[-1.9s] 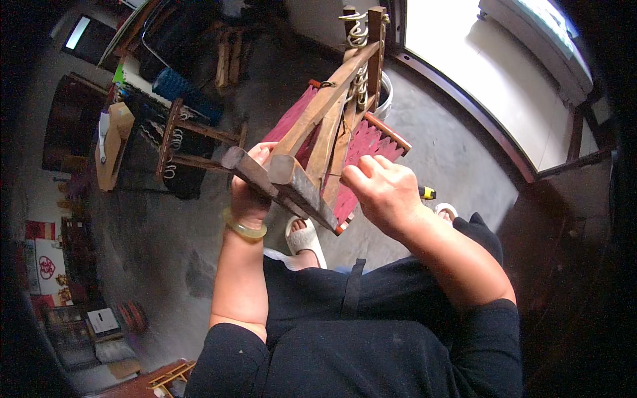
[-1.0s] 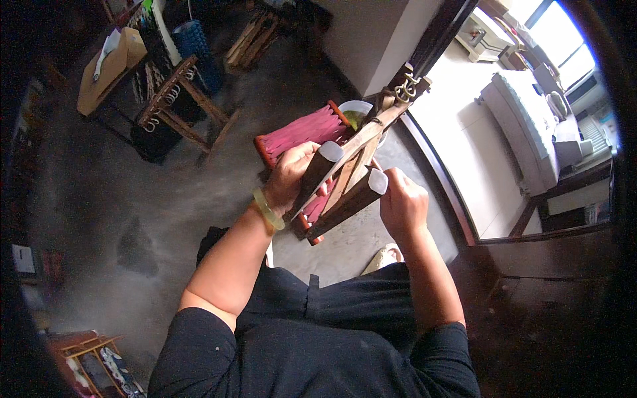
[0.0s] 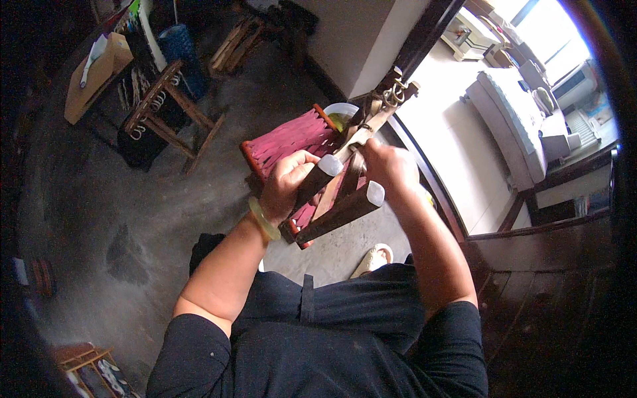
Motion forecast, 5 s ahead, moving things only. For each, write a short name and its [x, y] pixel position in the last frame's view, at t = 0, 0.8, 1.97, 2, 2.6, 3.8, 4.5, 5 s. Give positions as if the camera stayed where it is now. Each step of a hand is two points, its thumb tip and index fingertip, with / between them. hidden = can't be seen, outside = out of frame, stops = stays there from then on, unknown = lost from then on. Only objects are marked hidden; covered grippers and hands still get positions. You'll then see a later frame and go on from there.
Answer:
wooden folding stool frame with white cords: [348, 164] [346, 162] [350, 164] [352, 164] [341, 172] [341, 166] [333, 151] [338, 151]
black and yellow utility knife: [406, 179] [406, 164] [392, 152] [399, 149] [372, 247] [336, 260] [327, 259] [328, 259]
left hand: [315, 162]/[324, 170] [309, 163]/[319, 169] [313, 166]/[323, 171] [316, 166]/[326, 171] [302, 155]/[317, 163] [297, 158]/[301, 142] [268, 145]/[282, 136] [280, 155]/[290, 141]
right hand: [365, 159]/[371, 155] [371, 141]/[378, 144] [375, 144]/[379, 145] [384, 139]/[386, 142] [363, 217]/[363, 227] [323, 229]/[325, 238] [313, 231]/[316, 240] [314, 231]/[317, 239]

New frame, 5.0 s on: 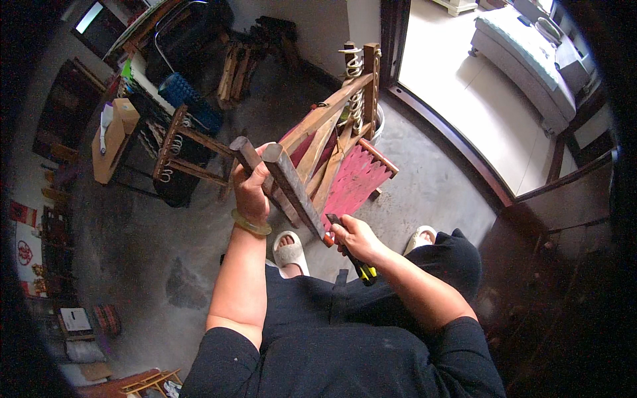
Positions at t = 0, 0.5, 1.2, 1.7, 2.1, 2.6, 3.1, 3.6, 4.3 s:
wooden folding stool frame with white cords: [320, 141] [313, 154] [319, 150] [328, 139] [309, 136] [313, 173] [324, 170] [332, 168] [338, 167]
black and yellow utility knife: [351, 252] [354, 250] [338, 235] [352, 234] [380, 230] [412, 188] [397, 191] [413, 200] [409, 239]
left hand: [264, 161]/[274, 147] [254, 156]/[276, 145] [277, 158]/[282, 153] [281, 170]/[284, 152] [253, 185]/[251, 180] [258, 214]/[261, 211] [323, 241]/[330, 247] [338, 246]/[327, 223] [329, 243]/[326, 232]
right hand: [331, 226]/[337, 233] [335, 225]/[338, 233] [313, 233]/[328, 209] [309, 224]/[325, 216] [339, 230]/[350, 215] [366, 209]/[368, 201] [374, 217]/[372, 213] [381, 214]/[384, 211] [405, 243]/[406, 237]

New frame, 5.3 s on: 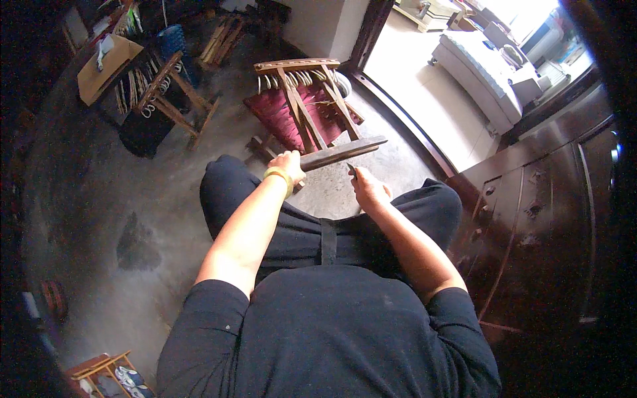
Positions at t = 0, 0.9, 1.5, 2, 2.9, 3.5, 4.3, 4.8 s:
black and yellow utility knife: [362, 181] [373, 135] [344, 105] [327, 93] [325, 92] [336, 102] [325, 94] [326, 89]
left hand: [299, 174]/[295, 161] [332, 168]/[328, 146] [328, 167]/[330, 156] [330, 169]/[331, 160] [328, 168]/[328, 160] [326, 166]/[327, 158] [326, 172]/[328, 156] [325, 172]/[327, 158]
right hand: [352, 181]/[351, 174] [357, 133]/[352, 129] [322, 109]/[319, 103] [309, 98]/[306, 95] [307, 100]/[304, 97] [318, 118]/[313, 113] [308, 96]/[307, 94] [304, 98]/[301, 95]

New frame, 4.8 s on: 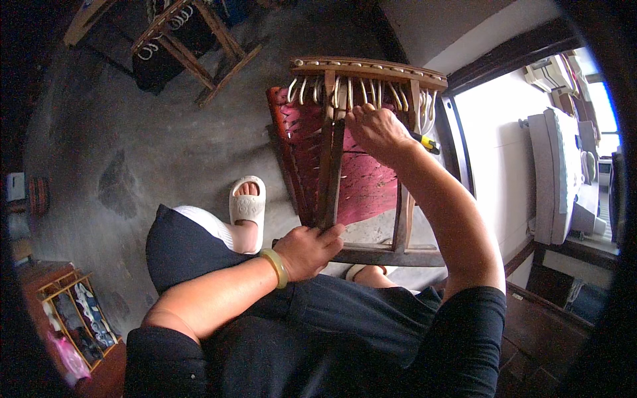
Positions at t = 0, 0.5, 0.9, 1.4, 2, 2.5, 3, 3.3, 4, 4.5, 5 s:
black and yellow utility knife: [395, 132] [396, 137] [396, 161] [398, 160] [401, 145] [401, 131] [399, 136] [399, 150] [396, 162] [402, 136] [401, 127]
left hand: [325, 257]/[336, 244] [320, 259]/[335, 244] [322, 254]/[341, 231] [324, 255]/[344, 232] stops
right hand: [356, 128]/[355, 120] [358, 140]/[358, 133] [350, 167]/[351, 162] [358, 166]/[359, 161] [365, 146]/[364, 141] [364, 128]/[360, 120] [359, 137]/[359, 132] [362, 154]/[361, 144] [357, 166]/[355, 162] [363, 134]/[363, 129] [366, 128]/[362, 120]

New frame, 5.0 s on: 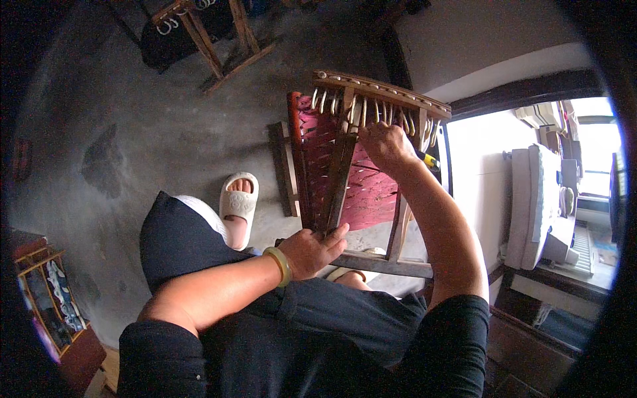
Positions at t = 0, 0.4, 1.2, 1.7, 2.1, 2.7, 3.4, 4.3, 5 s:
black and yellow utility knife: [401, 149] [394, 190] [367, 195] [366, 224] [356, 226] [369, 189] [384, 173] stops
right hand: [369, 145]/[367, 138] [354, 194]/[355, 188] [363, 191]/[365, 182] [363, 186]/[360, 195] [343, 201]/[345, 195] [362, 195]/[373, 170] [371, 171]/[368, 139] [367, 168]/[362, 137] [369, 172]/[363, 144]

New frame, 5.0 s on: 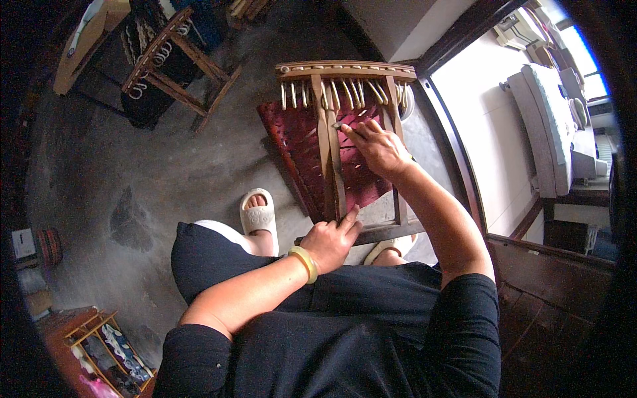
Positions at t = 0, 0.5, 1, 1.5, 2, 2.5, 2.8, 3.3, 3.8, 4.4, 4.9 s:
black and yellow utility knife: [371, 143] [374, 155] [377, 163] [378, 186] [374, 135] [373, 135] [373, 141] [374, 151] [377, 166] [376, 158] [369, 130]
right hand: [362, 149]/[344, 125] [359, 162]/[348, 136] [367, 170]/[350, 148] [365, 198]/[348, 176] [361, 139]/[346, 116] [360, 144]/[345, 119] [359, 151]/[344, 126] [361, 159]/[347, 138] [367, 178]/[350, 156] [366, 166]/[350, 139] [357, 129]/[346, 108]

